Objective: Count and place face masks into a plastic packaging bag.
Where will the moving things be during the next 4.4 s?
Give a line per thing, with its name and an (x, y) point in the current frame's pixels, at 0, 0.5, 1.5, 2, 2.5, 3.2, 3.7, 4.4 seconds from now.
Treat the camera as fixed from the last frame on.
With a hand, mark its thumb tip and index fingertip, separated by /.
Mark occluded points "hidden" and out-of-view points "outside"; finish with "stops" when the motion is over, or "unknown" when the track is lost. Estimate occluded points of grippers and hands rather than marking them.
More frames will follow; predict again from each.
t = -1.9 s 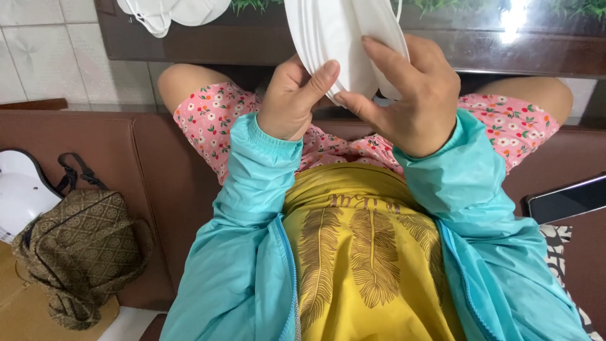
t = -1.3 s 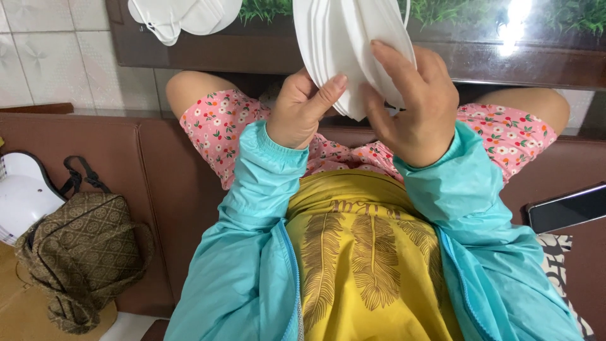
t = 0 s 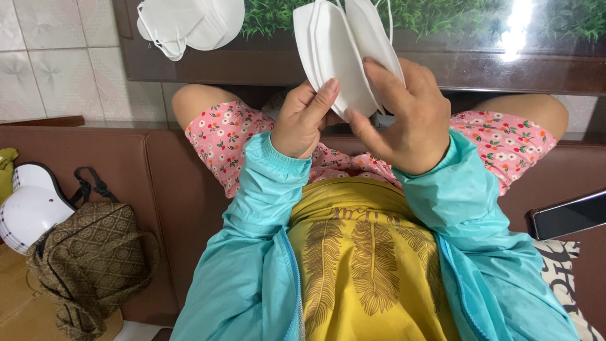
stack of white face masks: (346, 57) (338, 56) (340, 60) (349, 63) (346, 65) (344, 57) (339, 54) (369, 46)
left hand: (333, 83)/(346, 70) (328, 76)/(336, 62) (318, 75)/(330, 79) (332, 75)/(344, 80) (323, 76)/(331, 86) (329, 79)/(328, 98) (312, 58)/(325, 54) (343, 61)/(347, 39)
right hand: (350, 108)/(368, 67) (463, 58)/(443, 32) (530, 38)/(558, 5) (370, 91)/(356, 77) (425, 58)/(422, 40) (374, 67)/(356, 46) (337, 98)/(327, 76) (370, 71)/(387, 12)

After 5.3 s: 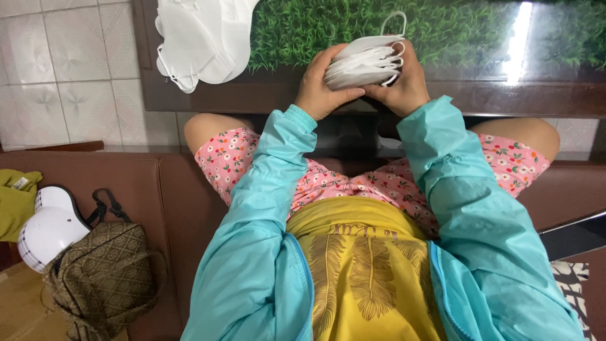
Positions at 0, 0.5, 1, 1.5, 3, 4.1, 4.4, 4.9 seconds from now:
stack of white face masks: (364, 64) (362, 68) (363, 57) (357, 72) (356, 73) (356, 71) (361, 71) (339, 79)
left hand: (361, 90)/(346, 46) (359, 83)/(350, 61) (363, 85)/(351, 52) (364, 84)/(354, 54) (365, 82)/(359, 54) (355, 74)/(358, 58) (361, 88)/(351, 84) (338, 104)/(334, 75)
right hand: (359, 83)/(383, 41) (368, 101)/(430, 12) (332, 133)/(353, 61) (355, 94)/(370, 31) (364, 60)/(357, 57) (365, 72)/(357, 57) (365, 78)/(365, 62) (434, 45)/(390, 52)

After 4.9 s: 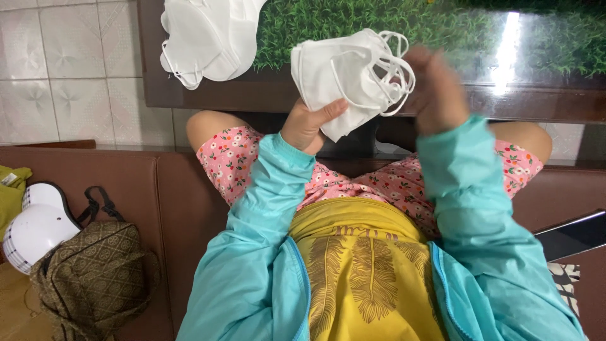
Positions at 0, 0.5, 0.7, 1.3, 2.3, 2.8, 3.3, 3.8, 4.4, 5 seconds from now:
stack of white face masks: (346, 81) (366, 70) (357, 69) (375, 49) (360, 112) (359, 121) stops
left hand: (345, 104)/(340, 77) (322, 90)/(317, 81) (307, 92)/(306, 87) (323, 103)/(318, 89) (354, 139)/(354, 127) (355, 138)/(358, 124) (347, 141)/(356, 124) (339, 136)/(348, 122) (345, 133)/(349, 128) (345, 132)/(351, 126)
right hand: (438, 49)/(395, 56) (365, 92)/(375, 75) (362, 77)/(362, 63) (364, 75)/(370, 47) (350, 157)/(373, 115) (356, 153)/(376, 112) (382, 140)/(384, 114) (399, 139)/(380, 132) (404, 129)/(411, 109) (368, 141)/(367, 123)

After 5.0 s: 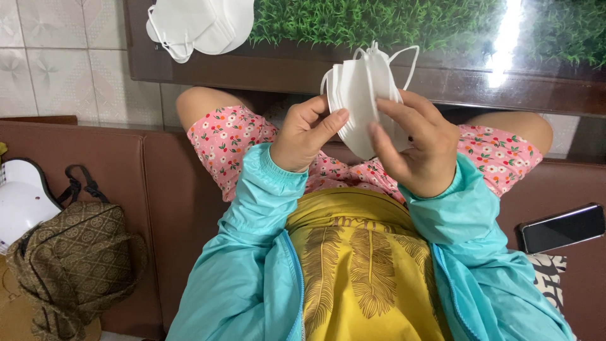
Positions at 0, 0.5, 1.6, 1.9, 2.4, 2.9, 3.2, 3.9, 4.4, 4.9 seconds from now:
right hand: (374, 121)/(375, 100) (366, 129)/(385, 92) (389, 120)/(384, 88) (383, 116)/(387, 81) (362, 131)/(377, 93) (393, 116)/(382, 86) (361, 134)/(376, 95) (393, 116)/(375, 96) (368, 132)/(377, 91) (380, 123)/(387, 81)

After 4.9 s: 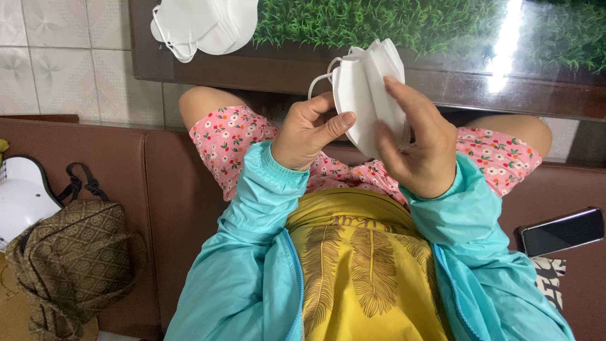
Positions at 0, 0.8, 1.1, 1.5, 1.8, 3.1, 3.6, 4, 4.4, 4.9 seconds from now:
stack of white face masks: (369, 97) (372, 96) (368, 86) (381, 81) (378, 75) (437, 45) (493, 62) (428, 109) (413, 130) (356, 94)
white plastic 9A mask packaging bag: hidden hidden hidden hidden hidden outside outside (390, 45) (370, 61) (325, 2)
left hand: (356, 114)/(360, 98) (341, 103)/(356, 106) (337, 104)/(355, 84) (315, 79)/(290, 35) (373, 87)/(339, 40) outside outside (320, 58)/(317, 54) (284, 66)/(281, 70) (351, 58)/(322, 31)
right hand: (382, 124)/(389, 82) (394, 115)/(409, 68) (345, 141)/(398, 73) (404, 98)/(438, 36) (397, 85)/(413, 41) (442, 49)/(438, 40) (506, 52)/(481, 46) (430, 114)/(427, 69) (414, 135)/(424, 110) (364, 103)/(357, 85)

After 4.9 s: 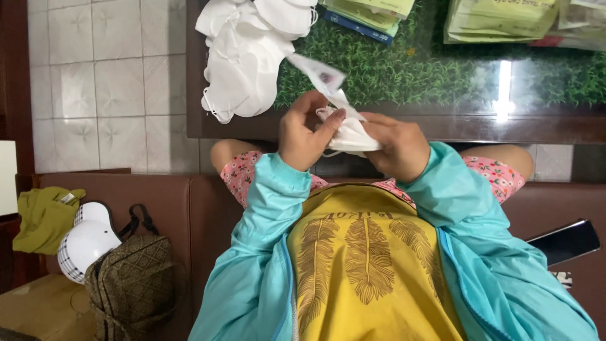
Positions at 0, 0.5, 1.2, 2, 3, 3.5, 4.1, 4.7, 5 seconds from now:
stack of white face masks: (348, 134) (339, 135) (386, 87) (378, 103) (359, 89) (354, 97) (371, 106) (361, 124) (347, 107)
white plastic 9A mask packaging bag: (324, 83) (332, 66) (314, 82) (329, 90) (348, 67) (365, 76) (382, 78) (366, 102) (345, 83)
left hand: (343, 113)/(324, 98) (337, 110)/(332, 99) (301, 85)/(298, 74) (328, 93)/(329, 75) (370, 97)/(377, 75) (400, 118)/(415, 101) (342, 93)/(337, 91) (351, 107)/(348, 93) (318, 94)/(309, 76)
right hand: (355, 139)/(349, 129) (358, 129)/(345, 121) (400, 88)/(393, 76) (379, 107)/(384, 99) (359, 119)/(362, 121) (359, 121)/(362, 117) (389, 134)/(391, 122) (378, 104)/(378, 81) (422, 63)/(421, 59)

